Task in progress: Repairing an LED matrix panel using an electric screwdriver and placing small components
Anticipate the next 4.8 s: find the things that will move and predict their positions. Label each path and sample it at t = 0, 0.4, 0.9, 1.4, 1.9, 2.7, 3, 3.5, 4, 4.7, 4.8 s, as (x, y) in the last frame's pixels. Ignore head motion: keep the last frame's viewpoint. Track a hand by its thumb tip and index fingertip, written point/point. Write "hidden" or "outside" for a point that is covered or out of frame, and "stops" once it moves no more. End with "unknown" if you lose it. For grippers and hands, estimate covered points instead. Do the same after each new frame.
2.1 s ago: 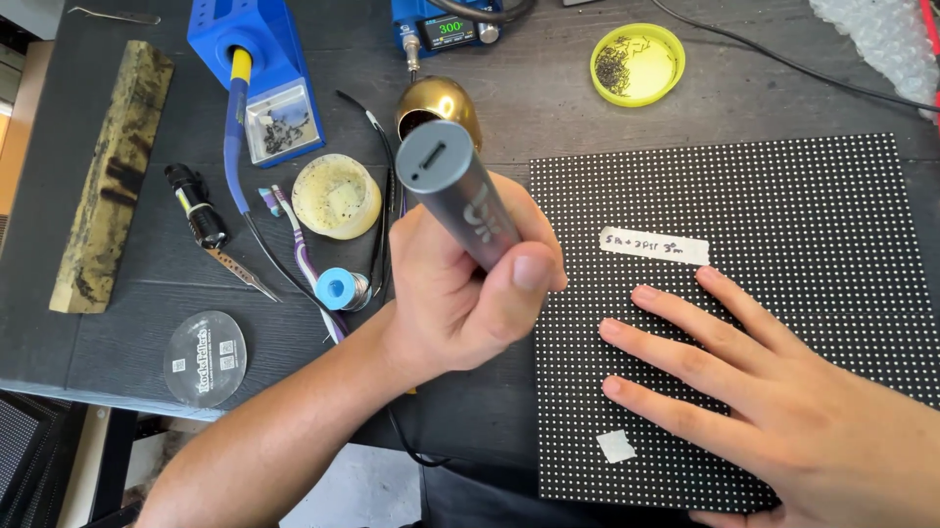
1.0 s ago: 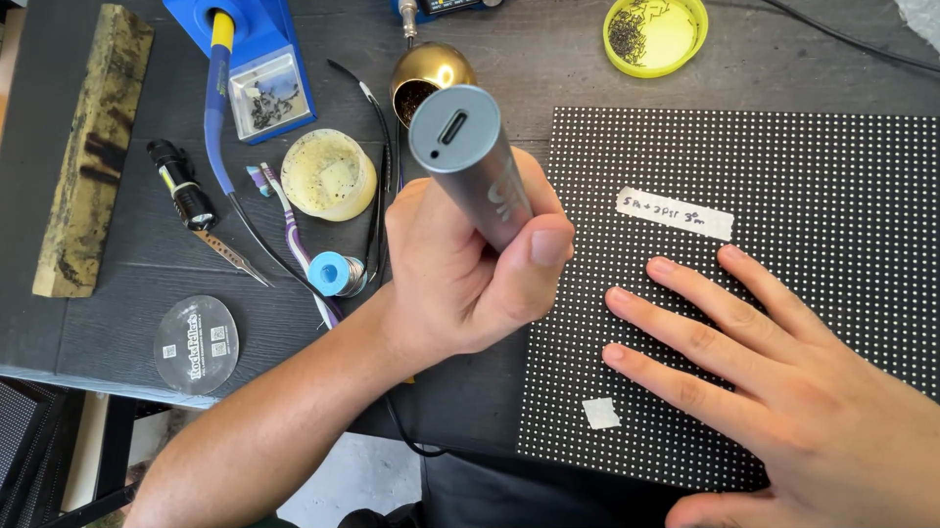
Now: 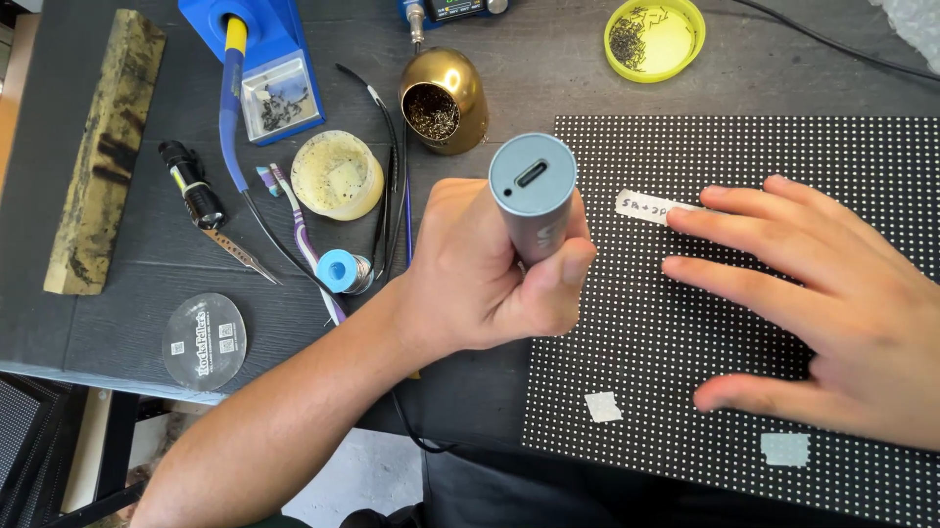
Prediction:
gray electric screwdriver: (539, 227) (536, 225) (527, 216) (511, 216) (507, 213) (598, 208) (524, 163) (562, 190) (579, 212) (579, 206) (576, 204)
left hand: (584, 245)/(568, 234) (582, 243)/(565, 233) (572, 238)/(557, 240) (571, 234)/(559, 258) (570, 231)/(563, 253) (680, 245)/(718, 261) (598, 186)/(596, 184) (630, 217)/(617, 222) (634, 240)/(626, 244) stops
right hand: (697, 408)/(669, 264) (693, 398)/(665, 267) (692, 393)/(664, 267) (690, 392)/(664, 267) (689, 392)/(663, 267) (701, 329)/(691, 304) (729, 279)/(731, 260) (730, 278)/(716, 256) (725, 283)/(716, 255) stops

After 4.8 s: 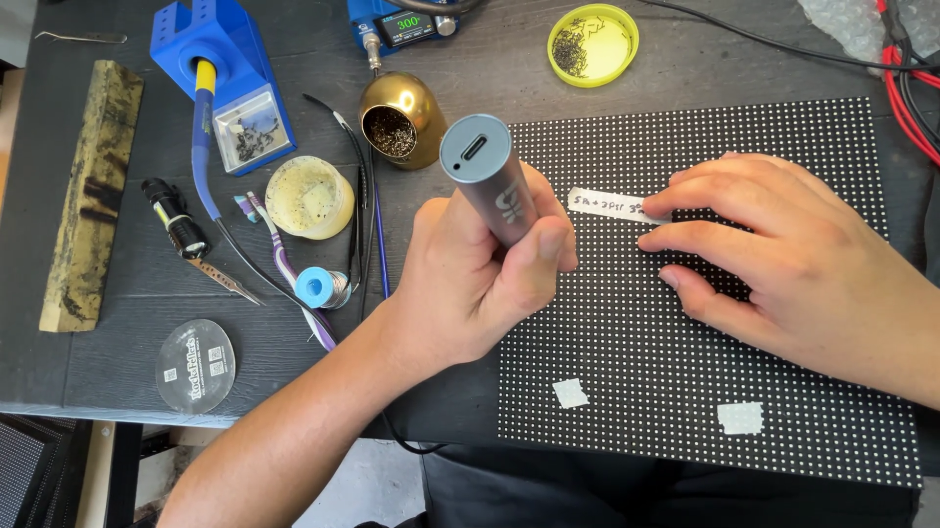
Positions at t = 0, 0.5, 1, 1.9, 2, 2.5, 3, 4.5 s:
gray electric screwdriver: (504, 205) (498, 207) (500, 214) (476, 198) stops
left hand: (555, 231)/(553, 240) (549, 227)/(554, 243) (553, 231)/(558, 254) (538, 221)/(551, 232) (542, 218)/(549, 236) (546, 219)/(551, 233) (546, 219)/(558, 243) (538, 214)/(586, 229)

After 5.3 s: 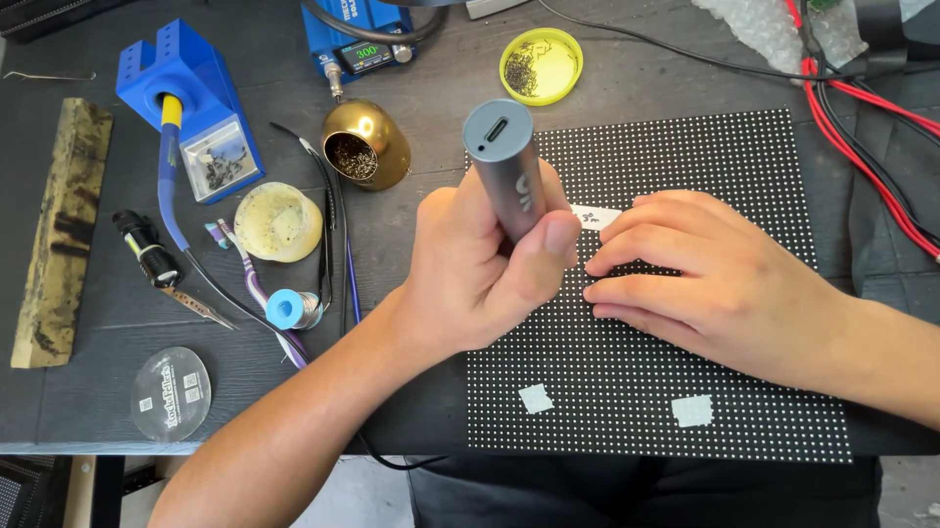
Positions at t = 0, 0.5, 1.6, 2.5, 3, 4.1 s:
gray electric screwdriver: (517, 191) (523, 201) (530, 213) (528, 215) (528, 225) (516, 203)
left hand: (560, 219)/(534, 238) (565, 232)/(528, 239) (573, 238)/(546, 234) (567, 239)/(546, 233) (568, 243)/(548, 249) (570, 232)/(577, 250)
right hand: (599, 314)/(596, 297) (598, 311)/(595, 295) (613, 288)/(609, 267) (608, 289)/(610, 273) (610, 289)/(612, 273) (613, 282)/(611, 270)

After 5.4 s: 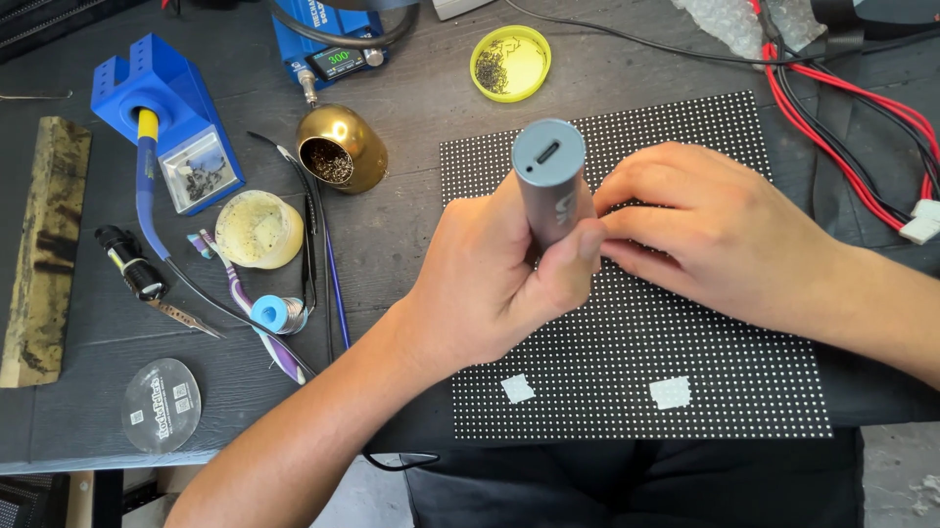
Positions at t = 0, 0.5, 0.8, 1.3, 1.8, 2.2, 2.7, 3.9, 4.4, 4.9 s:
gray electric screwdriver: (555, 202) (549, 195) (550, 197) (547, 201) (534, 200) (531, 203) (565, 174) (587, 162) (633, 159) (600, 163)
left hand: (587, 231)/(573, 232) (591, 225)/(573, 245) (591, 228)/(572, 243) (590, 225)/(573, 244) (578, 222)/(568, 239) (581, 226)/(576, 243) (618, 203)/(621, 236) (638, 197)/(632, 231) (670, 208)/(638, 220) (646, 204)/(635, 236)
right hand: (599, 248)/(604, 235) (599, 248)/(578, 224) (599, 248)/(582, 227) (600, 244)/(584, 226) (597, 248)/(581, 231) (599, 248)/(583, 231) (598, 245)/(596, 227) (601, 239)/(608, 229) (610, 237)/(641, 236) (606, 245)/(602, 214)

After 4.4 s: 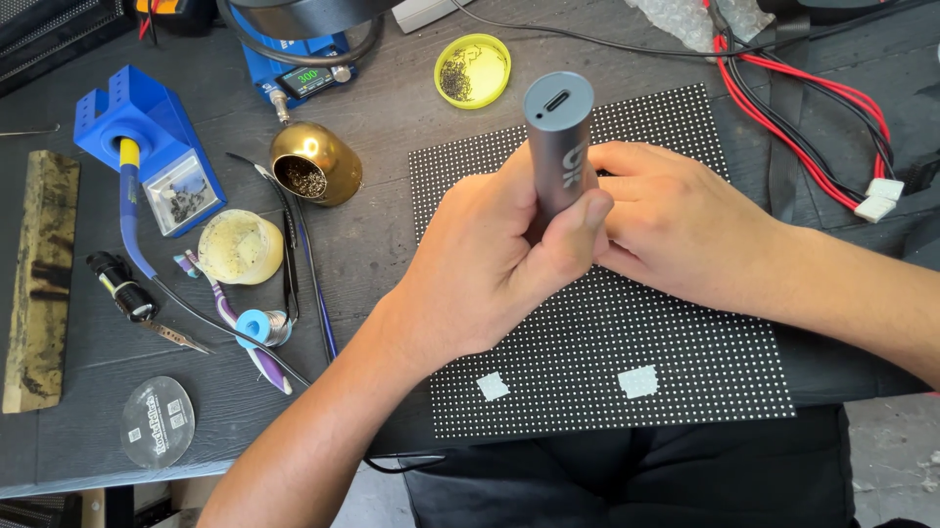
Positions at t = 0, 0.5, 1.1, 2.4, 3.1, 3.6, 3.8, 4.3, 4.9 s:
gray electric screwdriver: (561, 161) (529, 167) (531, 182) (522, 232) (537, 245) (562, 267) (568, 277) (558, 267) (551, 261)
left hand: (594, 206)/(575, 218) (571, 204)/(572, 233) (573, 213)/(567, 236) (573, 264)/(584, 287) (584, 267)/(572, 298) (598, 289)/(587, 304) (603, 294)/(586, 315) (595, 283)/(582, 305) (592, 281)/(577, 298)
right hand: (569, 234)/(599, 232) (561, 242)/(557, 213) (558, 244)/(559, 219) (561, 252)/(552, 215) (563, 248)/(553, 218) (561, 246)/(545, 210) (568, 242)/(548, 210) (561, 246)/(545, 210) (564, 242)/(561, 217)

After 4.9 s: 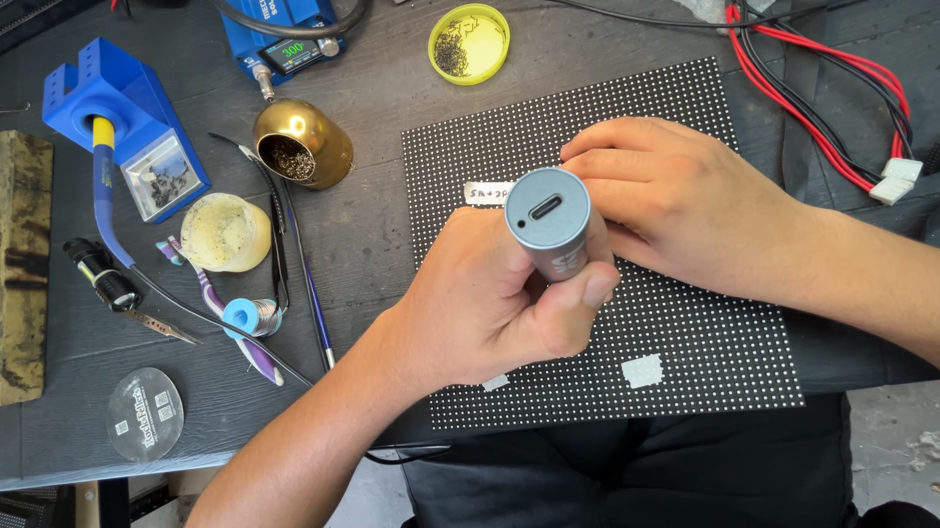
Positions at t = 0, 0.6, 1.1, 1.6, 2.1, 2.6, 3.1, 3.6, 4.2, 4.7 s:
gray electric screwdriver: (557, 246) (554, 257) (546, 260) (476, 237) (487, 241) (490, 258) (469, 248) (483, 264) (466, 258) (449, 269)
left hand: (602, 269)/(585, 286) (606, 275)/(586, 292) (601, 279)/(574, 292) (526, 261)/(518, 295) (535, 266)/(529, 290) (532, 281)/(534, 289) (513, 280)/(521, 300) (520, 293)/(529, 293) (517, 280)/(519, 301) (500, 294)/(505, 307)
right hand: (568, 227)/(565, 199) (564, 226)/(548, 197) (566, 228)/(546, 199) (555, 227)/(547, 194) (555, 226)/(542, 190) (557, 226)/(551, 203) (559, 226)/(554, 207) stops

